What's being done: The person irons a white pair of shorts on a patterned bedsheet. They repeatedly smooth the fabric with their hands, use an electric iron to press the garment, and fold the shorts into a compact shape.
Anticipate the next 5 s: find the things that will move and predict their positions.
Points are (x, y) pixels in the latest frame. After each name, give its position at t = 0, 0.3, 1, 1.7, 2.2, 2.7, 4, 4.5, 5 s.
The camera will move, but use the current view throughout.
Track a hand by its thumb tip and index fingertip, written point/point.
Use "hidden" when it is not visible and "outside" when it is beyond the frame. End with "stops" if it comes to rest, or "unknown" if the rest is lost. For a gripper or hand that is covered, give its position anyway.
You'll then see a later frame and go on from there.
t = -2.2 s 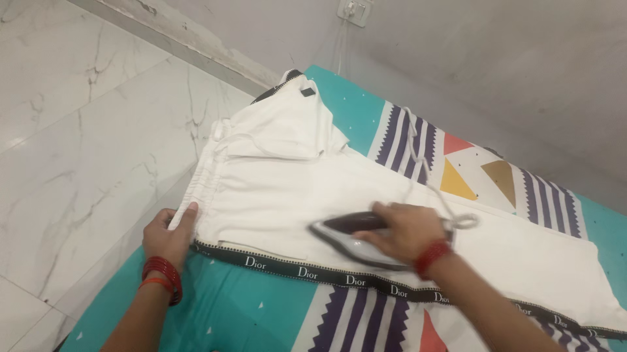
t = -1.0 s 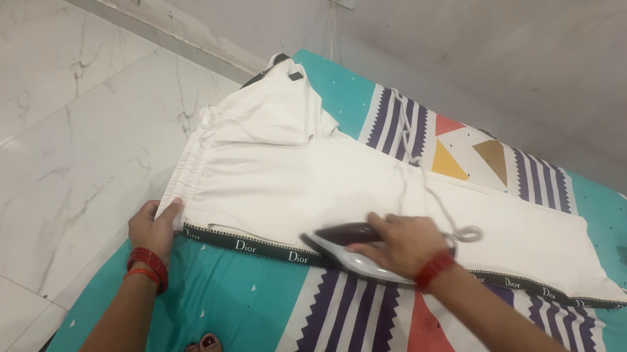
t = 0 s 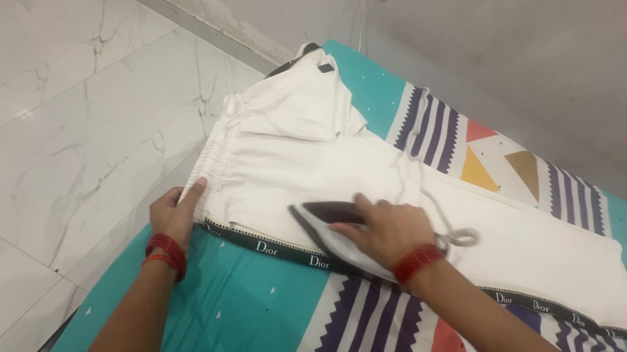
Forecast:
maroon and white electric iron: (361, 237) (360, 232) (327, 199) (399, 201) (325, 158) (453, 212) (470, 222) (381, 213) (375, 203)
white Dior-striped pants: (362, 181) (358, 179) (402, 220) (357, 221) (409, 191) (404, 191) (404, 191) (404, 191) (407, 161)
left hand: (201, 184)/(204, 195) (197, 183)/(202, 194) (196, 183)/(201, 196) (288, 190)/(259, 159) (279, 196)/(264, 172) (277, 198)/(236, 167) (293, 206)/(293, 174) (274, 202)/(263, 173) (401, 295)/(419, 284)
right hand: (332, 226)/(364, 215) (332, 222)/(363, 207) (296, 186)/(325, 174) (375, 189)/(400, 179) (302, 145)/(321, 134) (435, 195)/(455, 186) (451, 210)/(474, 203) (366, 215)/(372, 179) (618, 335)/(623, 304)

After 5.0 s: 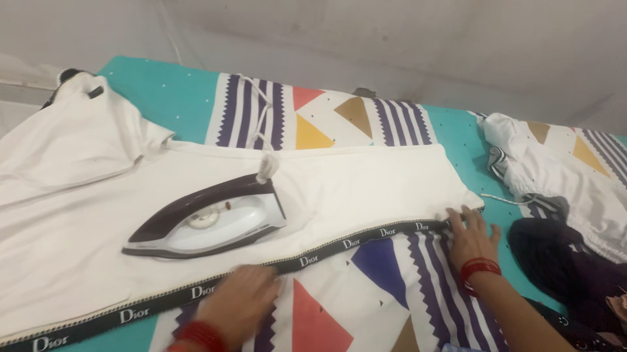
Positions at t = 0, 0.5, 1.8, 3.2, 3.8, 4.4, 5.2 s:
white Dior-striped pants: (196, 171) (217, 165) (222, 166) (226, 160) (225, 157) (260, 154) (261, 156)
left hand: (265, 300)/(280, 280) (331, 269)/(341, 246) (293, 279)/(301, 258) (368, 254)/(360, 247) (354, 261)/(350, 257) (351, 261)/(361, 240) (371, 254)/(378, 238)
right hand: (455, 235)/(450, 208) (482, 217)/(477, 207) (481, 216)/(487, 216) (438, 164)/(445, 165) (435, 153)/(444, 153) (389, 217)/(393, 219) (472, 192)/(481, 192)

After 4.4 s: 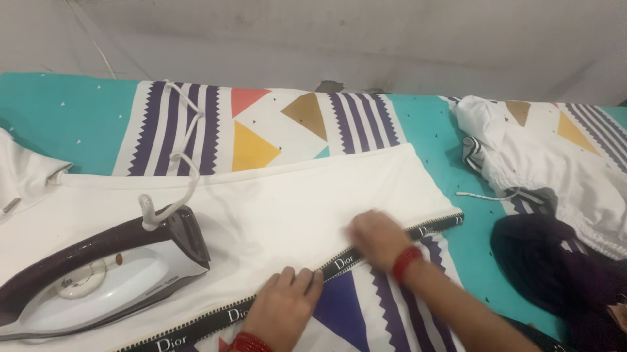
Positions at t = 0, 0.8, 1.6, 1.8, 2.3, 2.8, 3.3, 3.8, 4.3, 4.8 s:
maroon and white electric iron: (103, 276) (103, 276) (103, 276) (103, 276) (255, 234) (287, 223) (186, 211) (351, 218) (173, 304) (331, 244)
white Dior-striped pants: (98, 207) (116, 200) (78, 219) (92, 270) stops
left hand: (303, 301)/(315, 272) (329, 288)/(338, 265) outside/(232, 311) outside/(214, 329) outside (95, 332)/(63, 286) (90, 336)/(55, 286) (102, 283)/(96, 236) (41, 300)/(42, 257) (132, 320)/(122, 270)
right hand: (352, 235)/(358, 236) (449, 195)/(461, 193) (359, 219)/(356, 188) (149, 272)/(100, 246) (254, 215)/(215, 210) (271, 216)/(253, 194) (168, 197)/(124, 178) (336, 214)/(339, 190) (95, 333)/(126, 290) (303, 255)/(308, 226)

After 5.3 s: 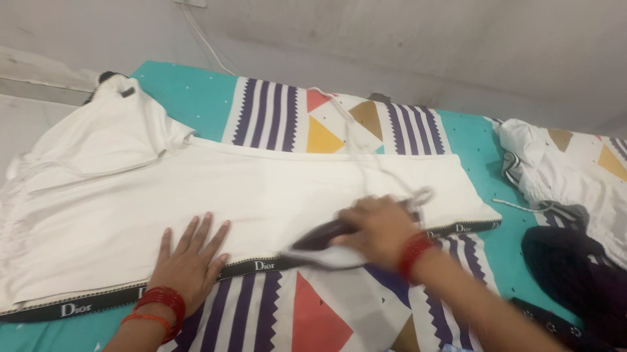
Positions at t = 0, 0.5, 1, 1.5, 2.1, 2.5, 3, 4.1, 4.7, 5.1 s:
maroon and white electric iron: (353, 241) (396, 233) (448, 218) (329, 178) (456, 170) (393, 188) (362, 184) (239, 45) (203, 64) (206, 67)
left hand: (225, 256)/(229, 221) (218, 254)/(227, 217) (299, 228)/(291, 194) (301, 231)/(278, 194) (300, 227)/(278, 191) (294, 227)/(276, 195) (162, 232)/(132, 202) (177, 239)/(148, 216) (181, 240)/(153, 219) (172, 233)/(139, 208)
right hand: (337, 245)/(340, 223) (383, 236)/(384, 215) (430, 210)/(447, 197) (303, 166)/(319, 157) (447, 170)/(456, 152) (381, 197)/(387, 180) (341, 177)/(357, 166) (269, 37)/(282, 51) (225, 77)/(245, 78) (238, 163)/(248, 146)

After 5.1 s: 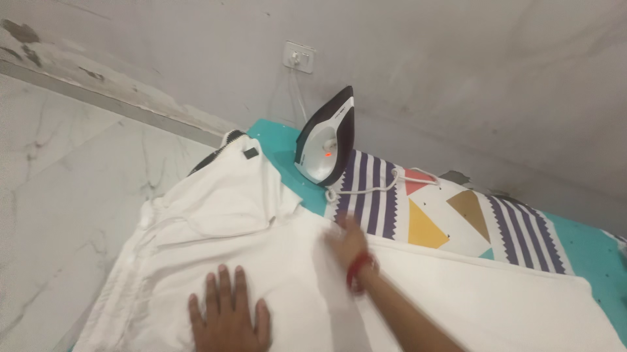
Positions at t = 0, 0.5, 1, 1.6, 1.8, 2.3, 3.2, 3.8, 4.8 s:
white Dior-striped pants: (313, 279) (313, 279) (318, 270) (334, 237) (388, 265) (547, 217) (455, 335) (545, 305) outside
left hand: (261, 302)/(237, 270) (268, 351)/(245, 287) (313, 333)/(306, 259) (465, 194)/(467, 203) outside/(600, 149) (382, 146)/(383, 130) (411, 332)/(410, 304) (227, 247)/(235, 247) (234, 279)/(228, 268)
right hand: (328, 232)/(338, 215) outside/(322, 346) (349, 300)/(325, 282) (154, 348)/(183, 270) (266, 231)/(273, 212) (402, 257)/(398, 248) (524, 338)/(505, 330) outside/(626, 314) outside

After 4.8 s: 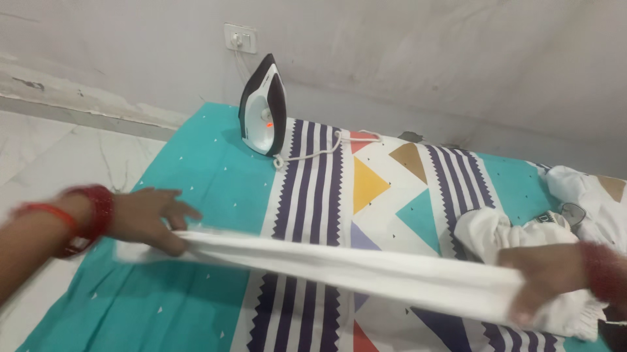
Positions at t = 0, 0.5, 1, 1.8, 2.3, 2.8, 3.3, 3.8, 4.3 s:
white Dior-striped pants: (431, 284) (359, 271) (340, 221) (366, 242) (341, 254) (330, 233) (313, 241) (319, 256) (334, 262)
left hand: (176, 252)/(172, 245) (132, 246)/(122, 242) (153, 207)/(118, 216) (135, 240)/(124, 236) (138, 224)/(113, 244) (147, 222)/(126, 232) (173, 226)/(170, 198) (185, 231)/(177, 202) (226, 230)/(218, 198)
right hand: (527, 319)/(506, 286) (450, 206)/(451, 210) (380, 201)/(386, 187) (459, 291)/(445, 277) (350, 220)/(351, 208) (188, 179)/(197, 173) (176, 213)/(177, 191) (328, 231)/(348, 206) (339, 243)/(352, 214)

